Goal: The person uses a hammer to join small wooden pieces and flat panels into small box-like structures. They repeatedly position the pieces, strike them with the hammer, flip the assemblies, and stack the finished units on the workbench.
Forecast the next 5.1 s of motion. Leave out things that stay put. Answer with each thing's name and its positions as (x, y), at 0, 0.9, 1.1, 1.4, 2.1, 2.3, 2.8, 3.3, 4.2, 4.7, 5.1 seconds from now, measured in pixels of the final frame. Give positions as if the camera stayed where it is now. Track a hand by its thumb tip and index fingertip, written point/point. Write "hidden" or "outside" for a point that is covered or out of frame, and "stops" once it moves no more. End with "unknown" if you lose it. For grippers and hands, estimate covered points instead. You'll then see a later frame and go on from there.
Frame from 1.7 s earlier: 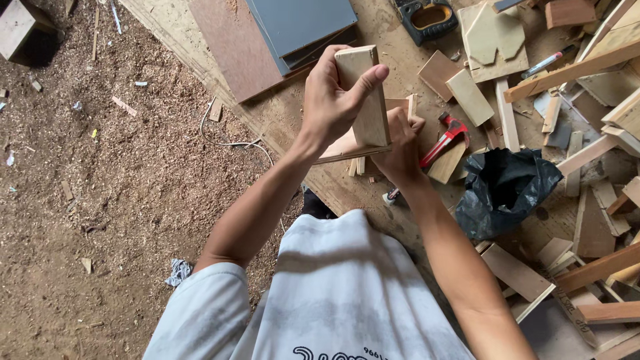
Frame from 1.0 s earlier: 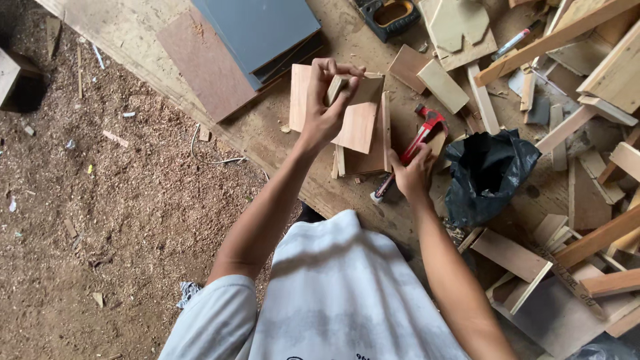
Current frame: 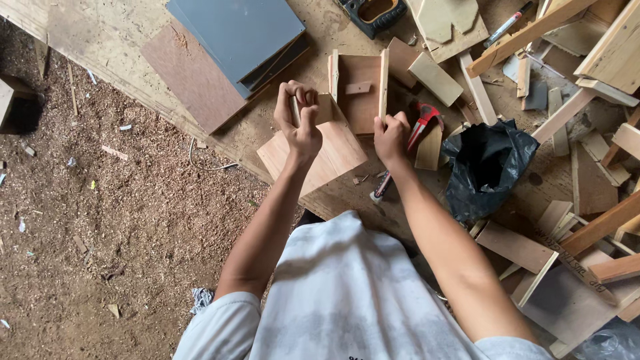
red claw hammer: (410, 142) (408, 150) (410, 152) (418, 158) (409, 160) (393, 166) (606, 218) (556, 138) (558, 263) (381, 151) (422, 127)
plywood panel with one pale blue face: (314, 155) (321, 167) (332, 151) (327, 166) (343, 126) (353, 129) (345, 114) (344, 96) (353, 94) (369, 120) (370, 108)
U-shaped wooden box assembly: (358, 92) (350, 39) stops
pale rectangular wood block: (311, 108) (309, 122) (313, 108) (305, 111) (285, 132) (299, 139) (313, 117) (298, 105) (308, 102) (310, 121) (304, 120)
left hand: (312, 107)/(301, 104) (320, 122)/(308, 110) (322, 105)/(311, 95) (323, 103)/(309, 107) (299, 124)/(286, 114) (308, 148)/(312, 135) (321, 129)/(318, 127) (309, 117)/(303, 122) (319, 111)/(312, 117) (312, 118)/(320, 120) (302, 122)/(311, 130)
right hand: (375, 118)/(384, 125) (401, 130)/(425, 111) (401, 156)/(429, 132) (403, 185)/(424, 159) (398, 178)/(400, 168) (386, 189)/(387, 183) (535, 217)/(482, 213) (466, 182)/(444, 185) (467, 237)/(433, 218) (379, 173)/(387, 189) (417, 175)/(413, 189)

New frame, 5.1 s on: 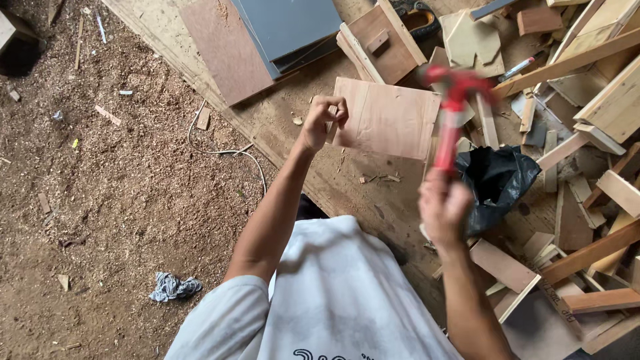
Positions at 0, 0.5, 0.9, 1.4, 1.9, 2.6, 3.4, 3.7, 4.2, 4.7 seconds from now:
red claw hammer: (448, 135) (385, 152) (465, 176) (381, 179) (391, 197) (394, 206) stops
plywood panel with one pale blue face: (386, 118) (382, 111) (398, 101) (387, 118) stops
pale rectangular wood block: (333, 112) (343, 109) (351, 97) (332, 104) (329, 133) (423, 163) (450, 157) (444, 126) (442, 102) (454, 156)
pale rectangular wood block: (436, 166) (436, 166) (436, 166) (436, 166) (436, 166) (436, 166) (437, 165) (440, 112) hidden hidden
pale rectangular wood block: (452, 104) (452, 104) (452, 104) (452, 104) (452, 104) (452, 104) (452, 104) (452, 104) (449, 135) (446, 163)
left hand: (331, 113)/(336, 124) (348, 100)/(344, 119) (351, 95)/(350, 115) (302, 65)/(311, 83) (289, 104)/(302, 111) (368, 155)/(370, 150) (356, 166)/(358, 169) (354, 166)/(358, 170) (354, 151)/(348, 153) (365, 139)/(343, 141)
right hand: (435, 179)/(426, 193) (383, 173)/(381, 189) (471, 223)/(442, 208) (380, 198)/(382, 213) (387, 214)/(396, 219) (422, 182)/(418, 179) (422, 168)/(465, 173) (435, 146)/(456, 130) (428, 130)/(457, 115) (440, 177)/(466, 164)

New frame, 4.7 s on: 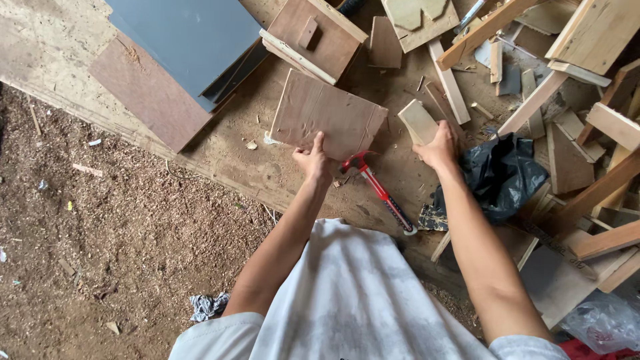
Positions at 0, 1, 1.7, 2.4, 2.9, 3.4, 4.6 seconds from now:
red claw hammer: (378, 188) (378, 188) (366, 186) (368, 187) (380, 189) (363, 117) (361, 114)
plywood panel with one pale blue face: (327, 118) (233, 106) (249, 138) (290, 140) (287, 135) (300, 140) (294, 138)
U-shaped wooden box assembly: (313, 36) (304, 47) (317, 170) stops
pale rectangular wood block: (420, 122) (403, 148) stops
left hand: (321, 133)/(302, 140) (229, 127)/(224, 117) (254, 123)/(250, 110) (318, 146)/(296, 88) (319, 163)/(307, 95) (333, 146)/(315, 98) (334, 140)/(309, 96)
right hand: (413, 146)/(437, 124) (316, 101)/(323, 85) (356, 194)/(368, 177) (374, 207)/(380, 199) (377, 215)/(379, 211) (354, 133)/(345, 141) (344, 132)/(338, 138)

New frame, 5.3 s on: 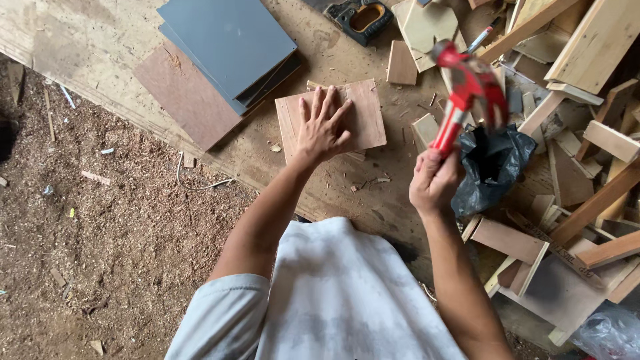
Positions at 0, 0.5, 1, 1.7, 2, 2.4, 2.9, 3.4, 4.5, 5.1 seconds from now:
red claw hammer: (452, 118) (463, 105) (408, 143) (468, 101) (389, 124) (442, 118) (412, 100) (408, 107) (407, 151) (426, 138)
plywood panel with one pale blue face: (332, 121) (331, 121) (331, 127) (328, 120) (328, 121) (329, 121) (330, 124) (330, 121) (335, 120) (340, 104)
left hand: (348, 134)/(348, 100) (349, 133)/(349, 101) (348, 131)/(348, 98) (350, 131)/(348, 98) (350, 131)/(348, 99) (349, 130)/(348, 98) (350, 131)/(349, 100) (351, 131)/(349, 99) (335, 151)/(359, 109) (311, 71)/(306, 92)
right hand: (428, 152)/(424, 150) (442, 139)/(435, 139) (402, 153)/(403, 151) (441, 138)/(439, 136) (392, 135)/(395, 141) (418, 140)/(420, 139) (407, 126)/(409, 133) (405, 128)/(404, 136) (402, 159)/(399, 174) (422, 150)/(416, 163)

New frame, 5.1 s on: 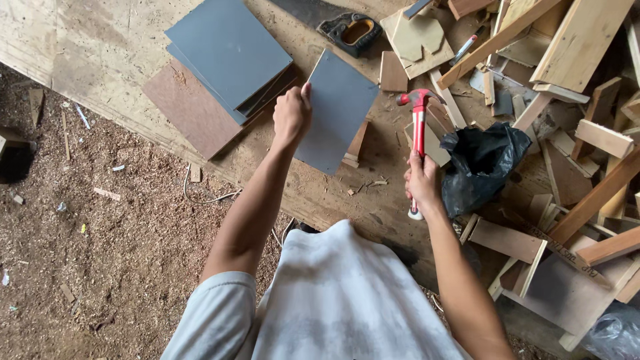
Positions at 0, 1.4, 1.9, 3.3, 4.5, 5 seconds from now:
red claw hammer: (418, 140) (388, 111) (375, 89) (355, 66) (366, 80) (373, 70)
plywood panel with one pale blue face: (335, 110) (334, 139) (331, 140) (332, 139) (330, 142) (330, 151)
left hand: (307, 80)/(303, 100) (345, 113)/(324, 83) (342, 124)/(342, 95) (338, 108)/(337, 86) (348, 81)/(339, 99) (352, 91)/(342, 104)
right hand: (414, 151)/(410, 165) (379, 122)/(392, 124) (396, 35)/(402, 60) (363, 41)/(364, 62) (352, 103)/(359, 132) (356, 97)/(355, 116)

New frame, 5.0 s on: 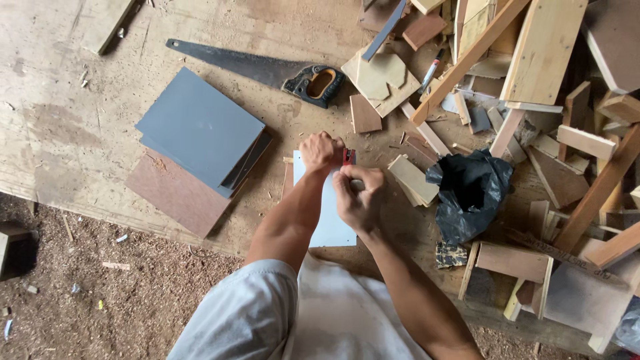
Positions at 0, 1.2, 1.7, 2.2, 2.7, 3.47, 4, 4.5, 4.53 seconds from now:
red claw hammer: (350, 170) (399, 200) (397, 228) (381, 197) stops
plywood panel with one pale blue face: (326, 199) (332, 182) (284, 189) (255, 187) (269, 201) (338, 190) (332, 165) (322, 158) (320, 157)
U-shaped wooden box assembly: (288, 177) (288, 177) (288, 177) (322, 202) (311, 137) hidden hidden hidden hidden
left hand: (334, 137)/(328, 150) (330, 133)/(311, 147) (222, 180)/(245, 198) (211, 227)/(231, 209) (227, 226)/(247, 216) (282, 205)/(295, 207) (285, 227)/(295, 225) (292, 191)/(304, 192) (297, 189)/(302, 189)
right hand: (340, 169)/(343, 186) (411, 221)/(415, 235) (376, 207)/(387, 224) (339, 199)/(340, 177) (333, 123)/(334, 127) (375, 180)/(366, 175) (339, 197)/(336, 191) (326, 199)/(323, 193) (324, 200)/(322, 193)

